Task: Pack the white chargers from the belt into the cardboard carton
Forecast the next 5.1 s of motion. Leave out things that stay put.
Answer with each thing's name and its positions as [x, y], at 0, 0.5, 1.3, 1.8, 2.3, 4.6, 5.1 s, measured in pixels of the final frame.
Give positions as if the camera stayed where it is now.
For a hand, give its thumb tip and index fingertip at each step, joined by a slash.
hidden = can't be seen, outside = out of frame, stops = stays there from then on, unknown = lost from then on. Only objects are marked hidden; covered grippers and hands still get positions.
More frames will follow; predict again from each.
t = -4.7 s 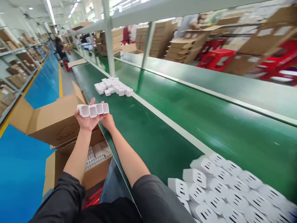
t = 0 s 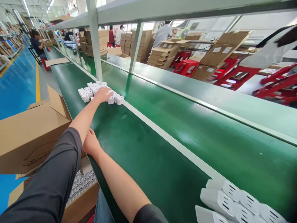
row of four white chargers: [116, 98] [117, 104] [119, 123] [122, 127] [64, 134] [85, 171] [82, 169]
small bunch of white chargers: hidden [110, 99] [109, 110] [108, 115] stops
left hand: [113, 92]/[112, 90] [122, 100]/[118, 97] [126, 135]/[124, 115] [126, 141]/[128, 120] [49, 138]/[68, 118] unknown
right hand: [79, 141]/[77, 137] [78, 137]/[73, 132] [80, 139]/[79, 137] [78, 140]/[77, 139] [80, 137]/[76, 133] [83, 175]/[82, 172] [78, 182]/[76, 182]

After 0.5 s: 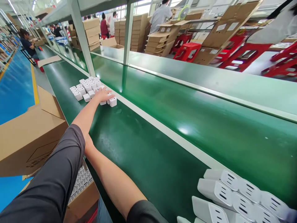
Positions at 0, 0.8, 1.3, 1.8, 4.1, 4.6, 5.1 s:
row of four white chargers: [110, 100] [112, 119] [116, 123] [51, 137] [88, 168] [85, 166] hidden
small bunch of white chargers: [104, 95] [102, 107] [102, 112] stops
left hand: [115, 95]/[111, 92] [119, 131]/[117, 110] [120, 137]/[121, 115] [30, 144]/[54, 120] unknown
right hand: [72, 137]/[67, 133] [73, 139]/[72, 137] [73, 140]/[72, 139] [73, 137]/[70, 133] [86, 171]/[86, 168] [82, 179]/[80, 179] [48, 157]/[42, 156]

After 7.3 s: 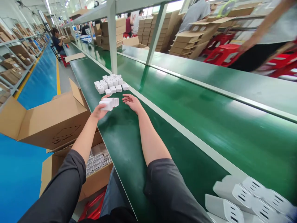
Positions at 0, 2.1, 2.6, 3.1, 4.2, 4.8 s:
small bunch of white chargers: [110, 103] [108, 152] hidden hidden hidden hidden
right hand: [125, 102]/[121, 96] [105, 152]/[106, 151] unknown

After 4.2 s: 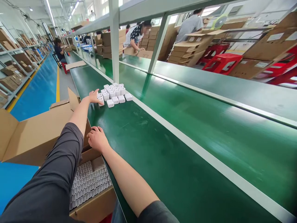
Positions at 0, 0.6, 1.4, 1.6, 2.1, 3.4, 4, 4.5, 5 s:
row of white chargers: [100, 98] [101, 98] [102, 99] [89, 100] [22, 196] [95, 167] [97, 168] hidden hidden
left hand: [104, 106]/[99, 89] [104, 102]/[102, 87] [105, 103]/[103, 90] [84, 102]/[87, 90] [6, 215]/[28, 175] unknown
right hand: [90, 138]/[87, 138] [90, 137]/[88, 138] [89, 136]/[87, 137] [90, 129]/[89, 124] [29, 202]/[26, 178] [96, 167]/[97, 166] [94, 170]/[97, 167] [84, 186]/[81, 186] [75, 136]/[71, 132]

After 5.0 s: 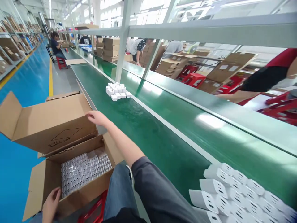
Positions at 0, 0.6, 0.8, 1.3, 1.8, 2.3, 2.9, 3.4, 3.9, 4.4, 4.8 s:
small stack of white chargers: [116, 97] [118, 96] [120, 97] [117, 98] [101, 134] [64, 176] outside outside outside outside outside
pair of white chargers: [125, 95] [127, 95] [125, 96] [124, 96] [123, 99] [74, 159] [71, 217] [90, 213] [86, 204] [85, 208] [90, 198]
left hand: [64, 183]/[64, 184] [120, 97]/[120, 93] [124, 98]/[122, 94] [121, 98]/[117, 97] [106, 132]/[106, 130] [64, 179]/[66, 173] outside unknown
right hand: [90, 118]/[86, 116] [126, 94]/[130, 90] [124, 93]/[126, 93] [123, 96]/[125, 95] [122, 99]/[123, 98] [70, 173]/[73, 163] outside outside/[74, 221] [80, 205]/[74, 212] outside/[80, 213] [75, 219]/[81, 201]

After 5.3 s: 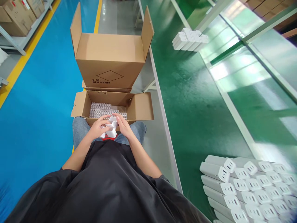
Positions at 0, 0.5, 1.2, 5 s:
small stack of white chargers: [105, 128] [111, 131] [107, 132] hidden
pair of white chargers: [113, 125] [114, 124] [109, 130] [127, 110]
left hand: [110, 128]/[111, 127] [113, 133]/[114, 130] [107, 134]/[110, 134] unknown
right hand: [118, 117]/[112, 115] [117, 117]/[113, 113] [109, 134]/[106, 126] [127, 111]/[126, 110]

